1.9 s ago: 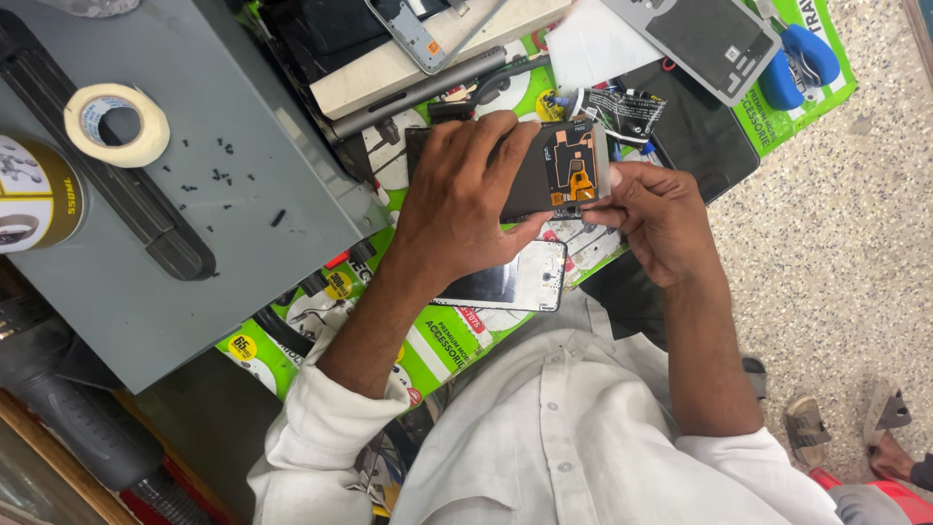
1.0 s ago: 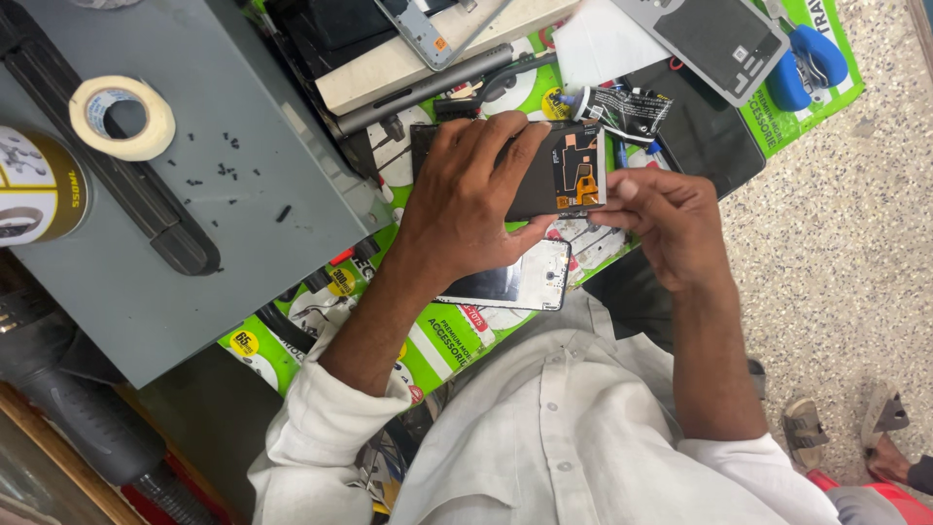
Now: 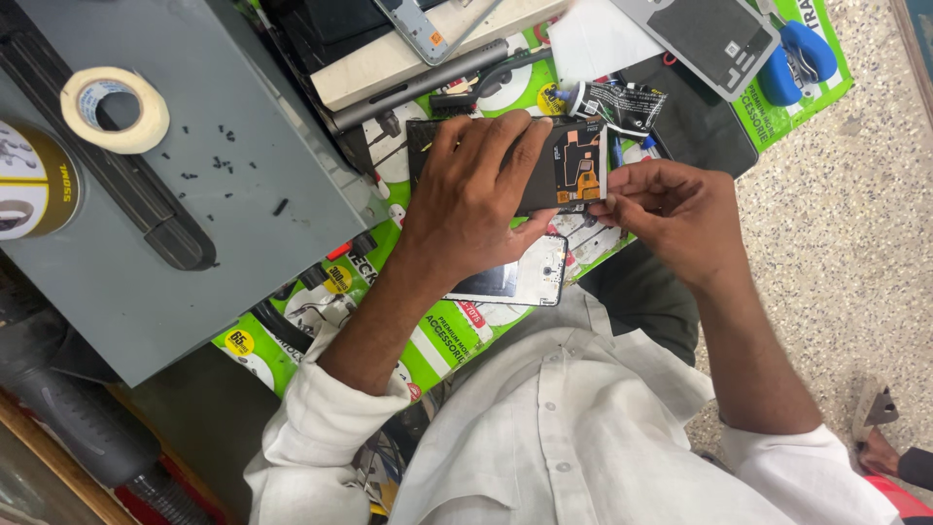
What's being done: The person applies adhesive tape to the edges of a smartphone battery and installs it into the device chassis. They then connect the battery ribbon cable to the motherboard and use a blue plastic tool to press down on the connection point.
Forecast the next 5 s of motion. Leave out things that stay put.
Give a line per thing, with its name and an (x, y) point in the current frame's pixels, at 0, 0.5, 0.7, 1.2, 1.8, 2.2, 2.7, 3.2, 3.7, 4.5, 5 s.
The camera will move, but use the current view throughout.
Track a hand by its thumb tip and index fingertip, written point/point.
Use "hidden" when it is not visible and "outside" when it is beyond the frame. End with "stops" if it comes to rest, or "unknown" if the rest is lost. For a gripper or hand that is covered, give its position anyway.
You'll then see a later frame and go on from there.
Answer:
right hand: (618, 199)/(611, 181) (634, 190)/(624, 178) (629, 191)/(622, 178) (634, 194)/(624, 180) (628, 203)/(626, 185) (615, 199)/(620, 184) (633, 189)/(623, 175) (629, 194)/(625, 178) (625, 194)/(624, 178) (623, 182)/(623, 167) (616, 172)/(618, 166)

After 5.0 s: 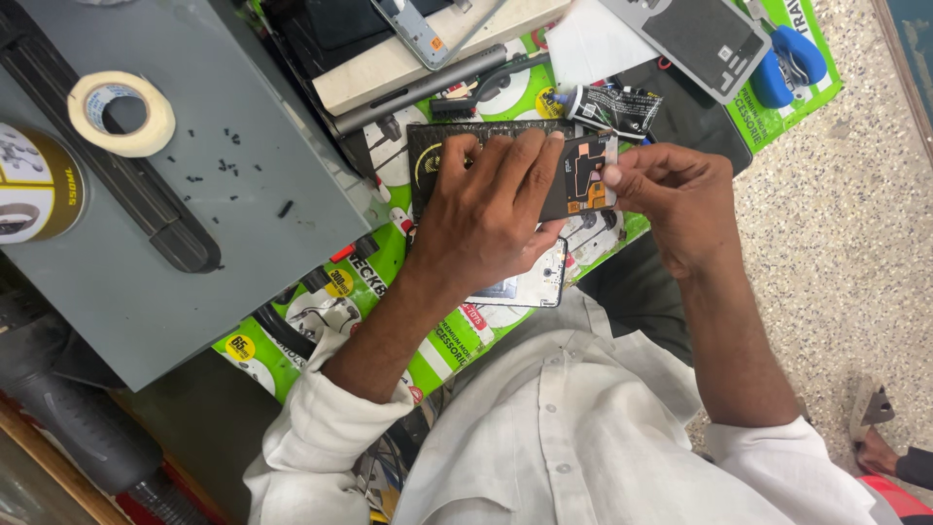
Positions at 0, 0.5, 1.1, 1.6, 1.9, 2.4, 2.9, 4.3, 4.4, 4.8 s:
phone display panel with orange flex cable: (531, 182) (533, 188) (535, 182) (535, 184) (534, 184) (533, 179) (532, 171) (553, 177) (553, 177) (554, 198)
left hand: (558, 217)/(555, 131) (556, 227)/(565, 141) (562, 215)/(561, 134) (563, 219)/(562, 136) (561, 218)/(561, 136) (559, 216)/(560, 130) (556, 211)/(550, 122) (570, 194)/(572, 130) (575, 199)/(573, 132) (572, 233)/(593, 153)
right hand: (612, 172)/(615, 166) (626, 152)/(628, 143) (624, 176)/(625, 143) (621, 164)/(627, 143) (617, 178)/(624, 147) (620, 174)/(627, 143) (635, 197)/(641, 136) (631, 200)/(699, 127) (641, 199)/(703, 123) (659, 168)/(717, 104)

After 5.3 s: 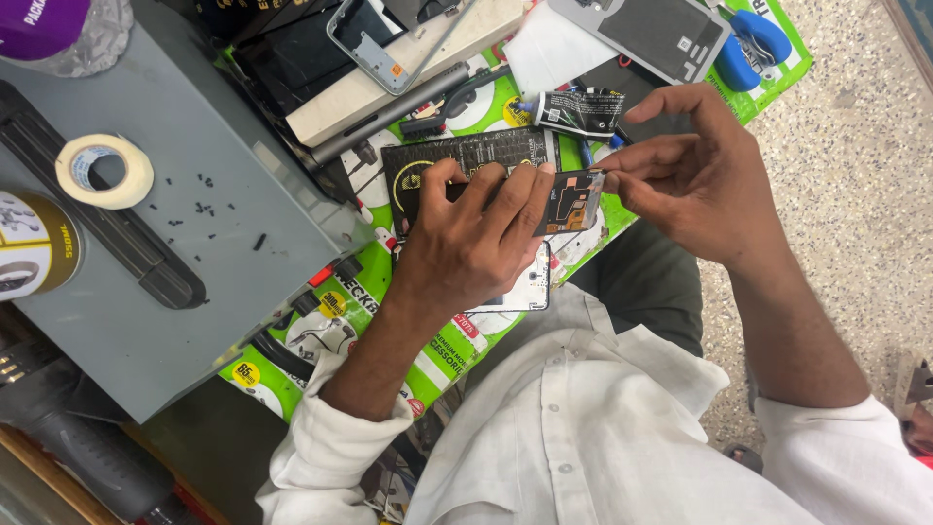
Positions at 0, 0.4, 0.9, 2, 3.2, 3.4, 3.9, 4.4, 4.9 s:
phone display panel with orange flex cable: (519, 207) (515, 207) (515, 208) (548, 178) (539, 140) (522, 157) (511, 182) (548, 192) (663, 140)
left hand: (534, 234)/(544, 166) (529, 216)/(543, 172) (531, 216)/(543, 169) (589, 363)/(604, 367) (524, 221)/(459, 176) (515, 195)/(483, 151) (503, 191)/(498, 165) (517, 222)/(521, 182) (526, 236)/(508, 193)
right hand: (616, 178)/(641, 115) (608, 183)/(627, 120) (611, 181)/(614, 124) (616, 188)/(636, 119) (577, 203)/(568, 159) (564, 220)/(555, 172) (603, 180)/(541, 185) (598, 244)/(540, 194) (729, 173)/(593, 158)

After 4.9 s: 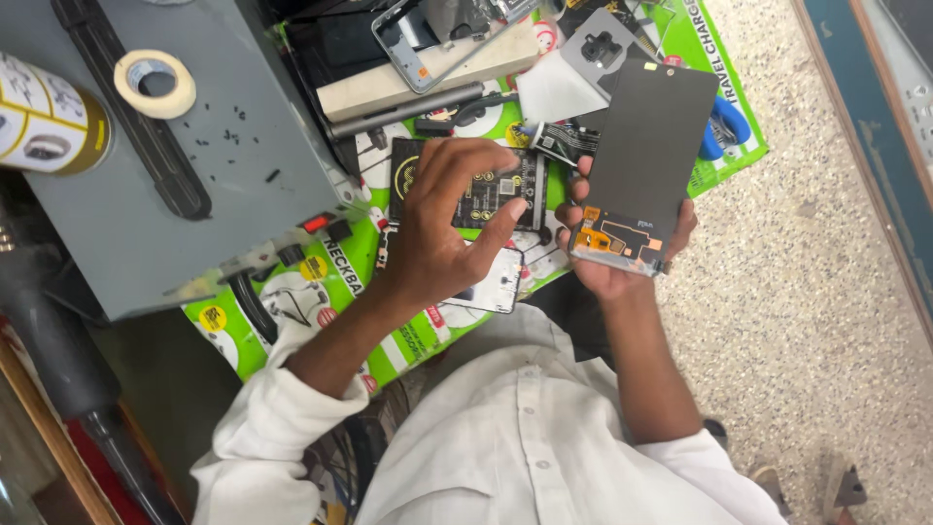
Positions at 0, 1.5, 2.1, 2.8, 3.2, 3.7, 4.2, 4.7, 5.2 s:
phone display panel with orange flex cable: (644, 165) (734, 168) (735, 156) (718, 160) (709, 160) (684, 139) (615, 136) (615, 153) (604, 137)
white phone chassis with black center: (474, 283) (474, 283) (465, 259) (470, 256) (473, 235) (488, 233) (475, 192) (467, 174) (482, 179)
left hand: (518, 205)/(510, 162) (478, 268)/(410, 232) (480, 263)/(366, 263) (485, 262)/(361, 263) (484, 240)/(445, 219) (477, 236)/(465, 185) (379, 151)/(476, 124) (368, 115)/(482, 108) (396, 115)/(495, 108)
right hand: (695, 201)/(585, 171) (681, 228)/(683, 131) (682, 218)/(685, 134) (666, 222)/(671, 132) (665, 218)/(663, 136) (687, 204)/(641, 145) (611, 186)/(618, 128) (602, 208)/(576, 137) (598, 188)/(605, 143)

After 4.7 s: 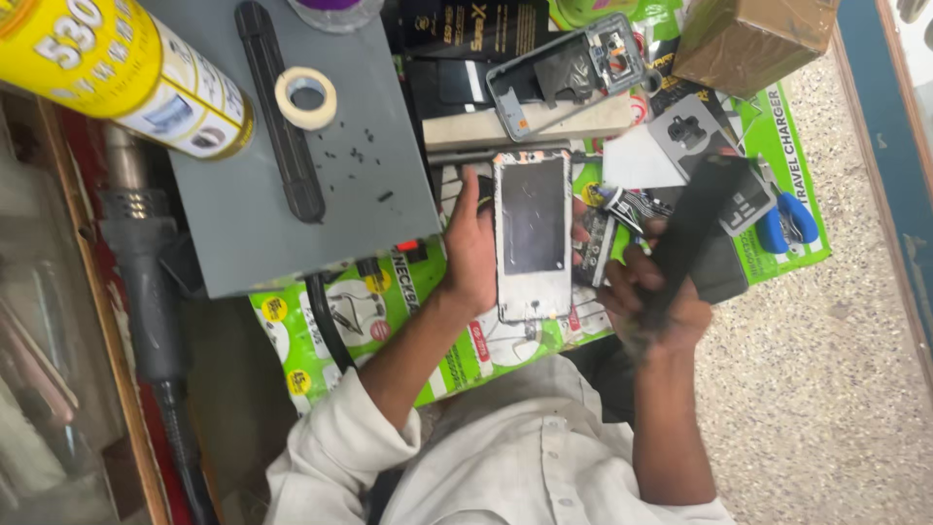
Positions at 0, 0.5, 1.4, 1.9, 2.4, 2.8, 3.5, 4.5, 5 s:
phone display panel with orange flex cable: (685, 248) (673, 229) (684, 312) (695, 313) (700, 275) (698, 277) (594, 265) (583, 268) (575, 267)
white phone chassis with black center: (534, 235) (546, 240) (542, 250) (548, 251) (550, 253) (552, 254) (539, 246) stops
left hand: (460, 170)/(563, 181) (489, 177)/(578, 186) (492, 190)/(588, 204) (496, 191)/(586, 195) (497, 192)/(589, 198) (505, 198)/(587, 200) (507, 198)/(589, 201) (512, 203)/(569, 190) (512, 207)/(561, 192)
right hand: (664, 296)/(648, 225) (661, 274)/(672, 234) (704, 316)/(688, 329) (710, 312)/(713, 324) (677, 312)/(704, 274) (670, 311)/(702, 273) (581, 304)/(609, 262) (574, 303)/(594, 259) (574, 303)/(590, 259)

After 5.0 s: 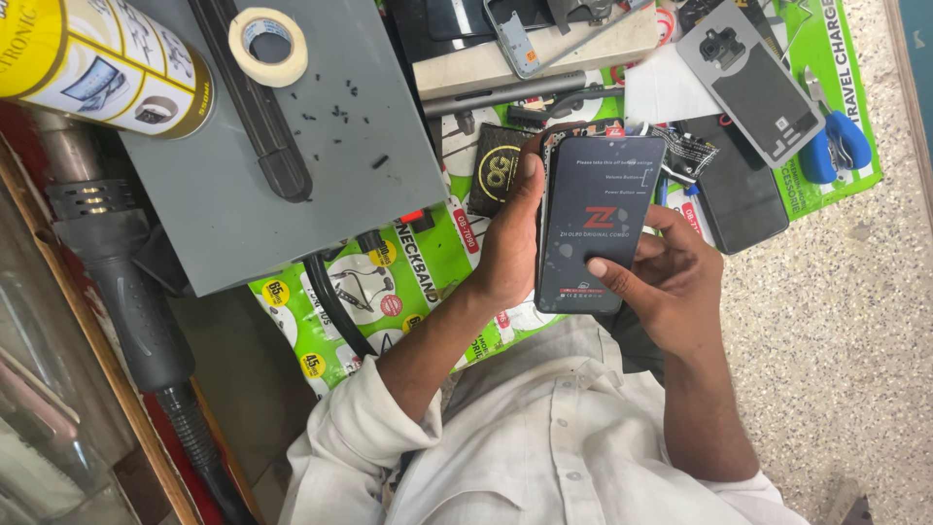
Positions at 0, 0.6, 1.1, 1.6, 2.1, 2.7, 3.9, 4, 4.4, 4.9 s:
phone display panel with orange flex cable: (598, 223) (591, 221) (591, 220) (598, 230) (596, 230) (590, 226) (588, 240) stops
white phone chassis with black center: (554, 197) (573, 206) (579, 208) (586, 214) (590, 218) (587, 217) (589, 235) stops
left hand: (526, 159)/(584, 136) (528, 164)/(583, 135) (534, 171)/(585, 136) (571, 204)/(589, 154) (575, 212)/(591, 164) (570, 212)/(593, 166) (591, 224)/(607, 163) (591, 224)/(604, 169) (589, 225)/(604, 163) (585, 205)/(591, 168)
right hand: (596, 264)/(614, 214) (591, 260)/(609, 199) (588, 259)/(632, 185) (580, 265)/(649, 199) (596, 260)/(649, 207) (597, 256)/(642, 202) (656, 183)/(654, 168) (653, 186)/(652, 168) (634, 200)/(651, 171) (632, 192)/(653, 161)

